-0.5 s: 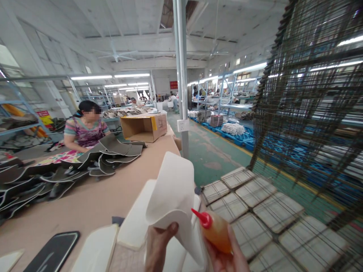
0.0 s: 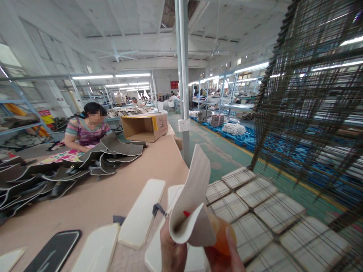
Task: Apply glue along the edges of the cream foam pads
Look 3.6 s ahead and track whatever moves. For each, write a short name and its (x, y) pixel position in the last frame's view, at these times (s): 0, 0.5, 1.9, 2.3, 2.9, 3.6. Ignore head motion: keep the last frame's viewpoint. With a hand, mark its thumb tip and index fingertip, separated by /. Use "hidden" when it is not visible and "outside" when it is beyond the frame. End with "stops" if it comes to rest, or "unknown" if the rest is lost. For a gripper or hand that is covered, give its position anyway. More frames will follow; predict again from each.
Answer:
glue bottle with red nozzle: (217, 233) (217, 235) hidden (241, 233) (230, 231) (228, 232)
thin flexible cream sheet: (191, 202) (182, 202) (214, 220) (217, 220) (220, 220) (220, 219)
left hand: (191, 219)/(187, 215) (186, 216)/(182, 211) (211, 223)/(210, 223) unknown

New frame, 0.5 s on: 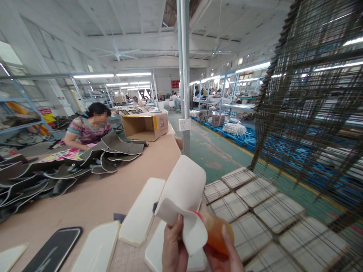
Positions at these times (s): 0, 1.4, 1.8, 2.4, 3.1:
glue bottle with red nozzle: (217, 233) hidden (240, 232) (229, 229) (228, 231)
thin flexible cream sheet: (183, 200) (214, 218) (216, 218) (220, 218) (220, 218)
left hand: (186, 214)/(183, 209) (211, 221)/(210, 221) unknown

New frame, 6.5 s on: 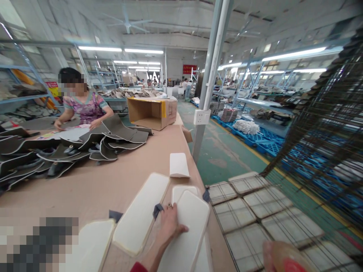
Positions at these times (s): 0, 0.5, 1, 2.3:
cream foam pad: (185, 233) (182, 235) (191, 236) outside
left hand: (186, 233)/(176, 205) (182, 220)/(174, 205) (192, 206)/(187, 208) outside

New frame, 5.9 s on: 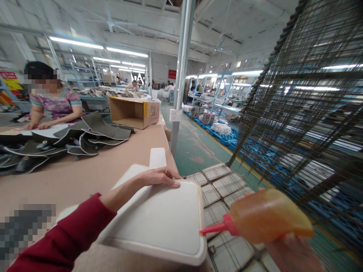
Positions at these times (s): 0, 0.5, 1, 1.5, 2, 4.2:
glue bottle with red nozzle: hidden hidden (269, 221) (261, 210) (245, 197) hidden
cream foam pad: (159, 219) (155, 214) (154, 213) (162, 210) (162, 211) (168, 210)
left hand: (180, 187)/(185, 191) (175, 182)/(179, 186) (170, 175)/(177, 174) (171, 172)/(175, 172) (170, 170)/(172, 174) (175, 162)/(173, 166)

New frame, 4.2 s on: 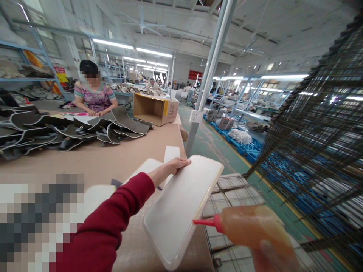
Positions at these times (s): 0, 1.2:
cream foam pad: (183, 208) (182, 198)

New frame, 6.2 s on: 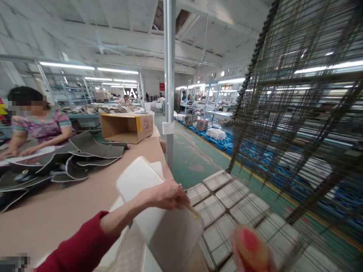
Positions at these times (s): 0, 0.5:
cream foam pad: (160, 219) outside
left hand: (180, 209)/(187, 211) outside/(228, 271)

